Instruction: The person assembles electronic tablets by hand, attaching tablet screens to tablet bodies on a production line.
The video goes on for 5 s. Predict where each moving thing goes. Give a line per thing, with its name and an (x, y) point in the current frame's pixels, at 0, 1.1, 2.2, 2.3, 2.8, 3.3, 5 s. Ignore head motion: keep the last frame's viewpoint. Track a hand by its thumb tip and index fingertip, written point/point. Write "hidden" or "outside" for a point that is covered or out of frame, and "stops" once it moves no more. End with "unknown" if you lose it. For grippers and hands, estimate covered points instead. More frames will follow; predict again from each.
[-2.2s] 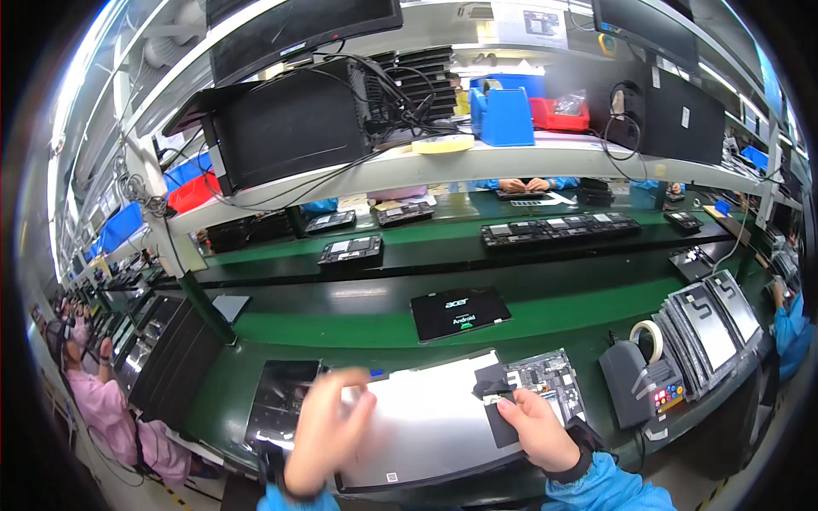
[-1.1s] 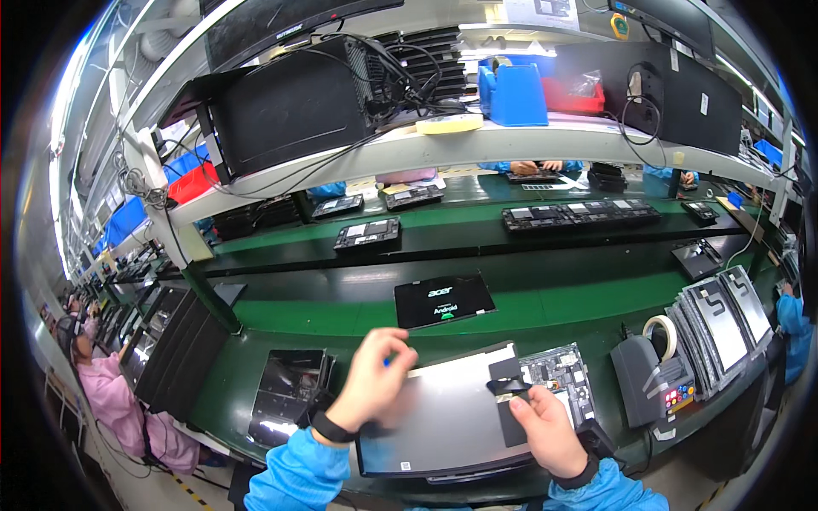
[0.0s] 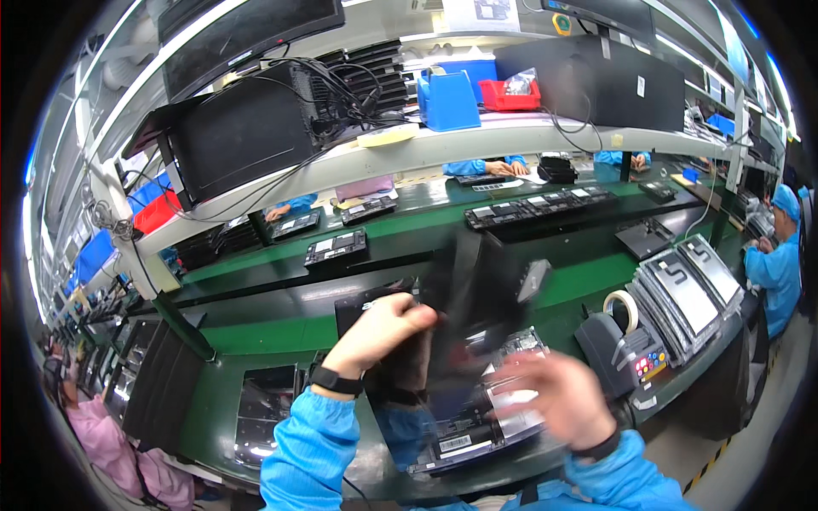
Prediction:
tablet screen with silver back: (454, 326) (478, 406) (466, 355) (487, 352) (455, 362) (452, 378) (537, 383)
left hand: (438, 310)/(430, 320) (422, 425)/(400, 436) (361, 374)/(345, 360) (375, 366)/(358, 351) (393, 368)/(373, 351) (400, 357)/(381, 343) (466, 426)/(458, 389)
right hand: (544, 355)/(508, 363) (538, 373)/(558, 360) (680, 358)/(675, 358) (677, 381)/(670, 388) (506, 374)/(512, 359) (415, 350)/(415, 340) (589, 375)/(577, 364)

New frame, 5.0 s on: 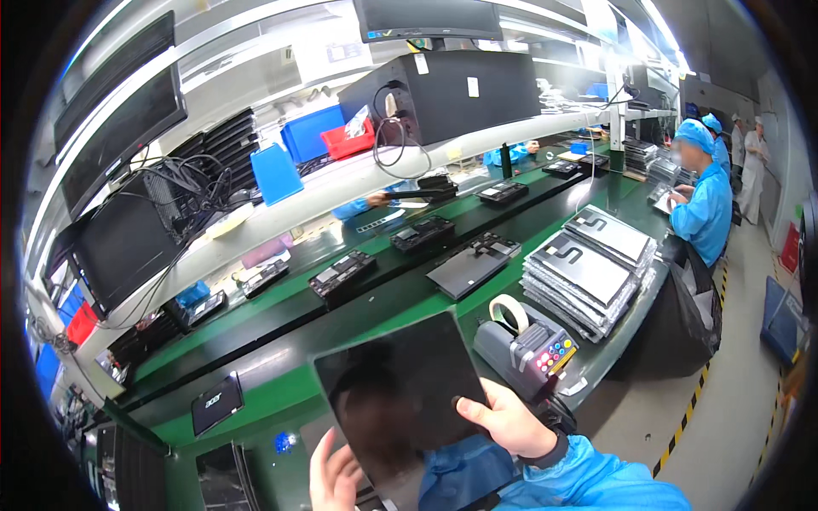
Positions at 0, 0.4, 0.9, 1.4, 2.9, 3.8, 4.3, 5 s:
tablet screen with silver back: (412, 415) (423, 454) (428, 449) (407, 447) (250, 376) (254, 362) stops
stack of black foam pads: (396, 456) (396, 456) (396, 456) (396, 456) (396, 456) (381, 433) (376, 438) (351, 429)
left hand: (345, 467)/(337, 436) (368, 457)/(370, 448) (356, 460)/(368, 460) (357, 459)/(365, 450) (246, 394)/(256, 383) (295, 438)/(308, 438) (314, 479)/(323, 470) (298, 444)/(304, 433)
right hand: (463, 395)/(452, 386) (452, 395)/(466, 399) (467, 428)/(456, 425) (567, 371)/(563, 374) (469, 391)/(461, 382) (483, 422)/(475, 416) (468, 420)/(454, 418) (456, 410)/(445, 403)

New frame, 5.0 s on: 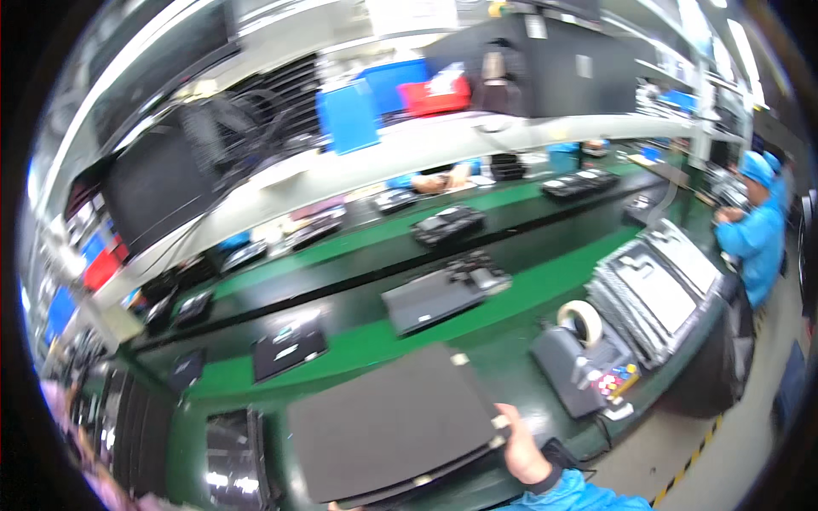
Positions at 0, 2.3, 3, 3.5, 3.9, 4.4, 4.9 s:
stack of black foam pads: (394, 425) (453, 270) stops
tablet screen with silver back: (432, 300) (398, 306) (380, 469) (382, 456) (387, 442) (388, 428) (401, 418)
open tablet body with circuit board: (477, 273) (417, 289) (406, 408) (435, 407) stops
left hand: (322, 415)/(331, 404) (379, 324)/(380, 331) (381, 472)/(380, 467) (375, 476)/(383, 480) (356, 435)/(341, 418) (387, 434)/(387, 440) (401, 438)/(390, 431)
right hand: (507, 417)/(495, 405) (469, 288)/(477, 294) (491, 387)/(496, 393) (498, 426)/(513, 425) (481, 427)/(479, 431) stops

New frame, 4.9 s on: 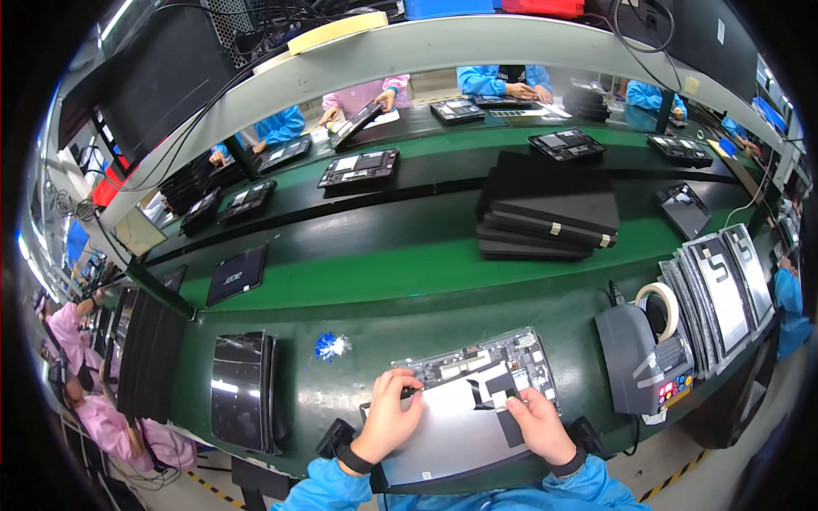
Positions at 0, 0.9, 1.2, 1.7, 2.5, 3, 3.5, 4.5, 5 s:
tablet screen with silver back: (454, 425) (445, 425) (389, 411) (485, 393) (472, 393) (477, 391) (488, 367) (476, 395) (470, 387)
left hand: (426, 395)/(415, 386) (312, 351)/(306, 348) (389, 368)/(409, 353) (472, 348)/(460, 342) (413, 408)/(401, 414) (407, 411)/(391, 416) (411, 388)/(396, 369) (410, 388)/(401, 375) (412, 388)/(401, 378)
right hand: (511, 401)/(507, 402) (514, 398)/(507, 401) (459, 419)/(440, 432) (543, 375)/(545, 372) (536, 367)/(555, 353) (556, 355)/(562, 349) (562, 359)/(575, 345) (432, 400)/(436, 390) (431, 386)/(431, 373)

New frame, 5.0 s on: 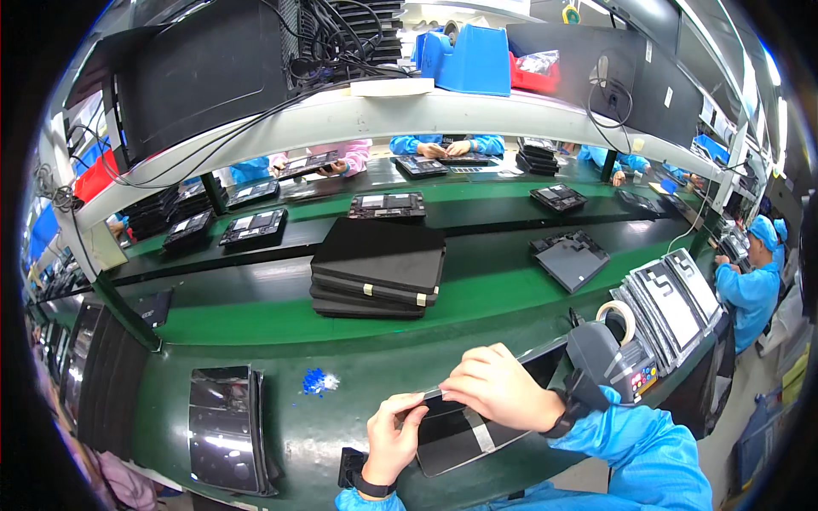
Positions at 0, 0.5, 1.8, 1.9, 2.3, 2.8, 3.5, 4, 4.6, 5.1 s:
tablet screen with silver back: (479, 399) (492, 382) (502, 431) (501, 433) (503, 436) (508, 444) (503, 439) (498, 432) (474, 443) (459, 446)
small piece of white tape: (432, 393) (445, 388) (461, 484) hidden hidden hidden hidden (460, 487) (443, 494) (433, 501)
small piece of white tape: hidden hidden hidden hidden hidden hidden (603, 403) (547, 389) (495, 404) (481, 404)
left hand: (426, 408)/(415, 399) (422, 406)/(409, 397) (436, 412)/(442, 416) (433, 412)/(440, 421) (430, 419)/(433, 428) (439, 418)/(445, 420) (450, 421)/(450, 410) (445, 420)/(444, 406) (412, 419)/(414, 410) (400, 433)/(400, 420)
right hand: (453, 398)/(452, 385) (514, 418)/(522, 387) (536, 384)/(531, 385) (534, 381)/(531, 392) (534, 385)/(528, 394) (504, 437)/(484, 436) (603, 406)/(600, 407) (553, 395)/(561, 392) (528, 392)/(504, 404) (536, 387)/(514, 383)

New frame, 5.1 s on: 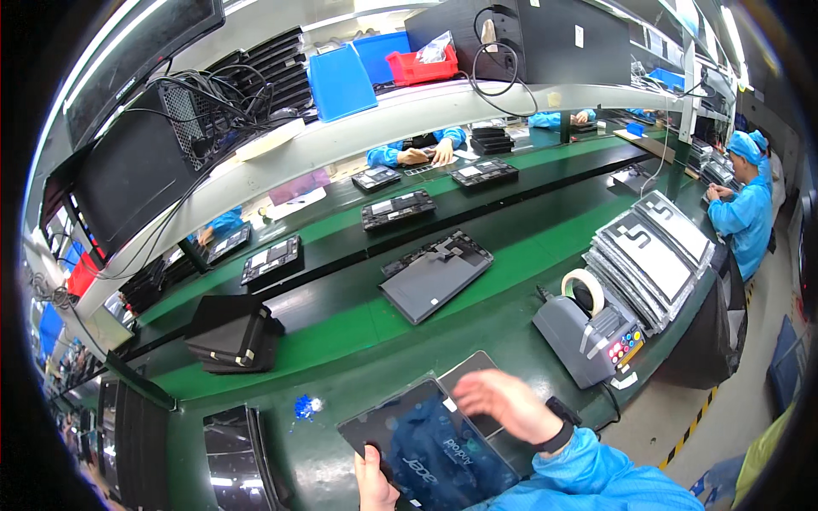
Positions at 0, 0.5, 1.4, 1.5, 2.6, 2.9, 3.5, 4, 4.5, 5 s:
tablet screen with silver back: (429, 450) (333, 350) (288, 331) stops
tablet screen with silver back: (437, 281) (437, 281) (400, 301) (399, 301) (414, 373) (443, 432) (442, 440) (432, 469) (438, 469) (440, 462)
open tablet body with circuit board: (432, 253) (432, 253) (405, 269) (403, 268) (420, 321) (441, 380) (448, 396) stops
small piece of white tape: (415, 503) (349, 384) (308, 345) stops
left hand: (373, 443)/(376, 431) (286, 357)/(296, 351) (302, 367)/(302, 361) (302, 381)/(302, 371) (337, 509)/(340, 502) (358, 479)/(366, 474) (384, 461)/(382, 460) (359, 476)/(369, 485) (378, 433)/(371, 428) (403, 430)/(392, 443)
right hand: (493, 382)/(471, 381) (512, 386)/(500, 383) (435, 269)/(460, 265) (434, 270)/(457, 267) (480, 331)/(480, 343) (510, 382)/(514, 381) (507, 421)/(521, 409) (508, 451)/(523, 448) (495, 446)/(491, 444) (495, 438)/(490, 438)

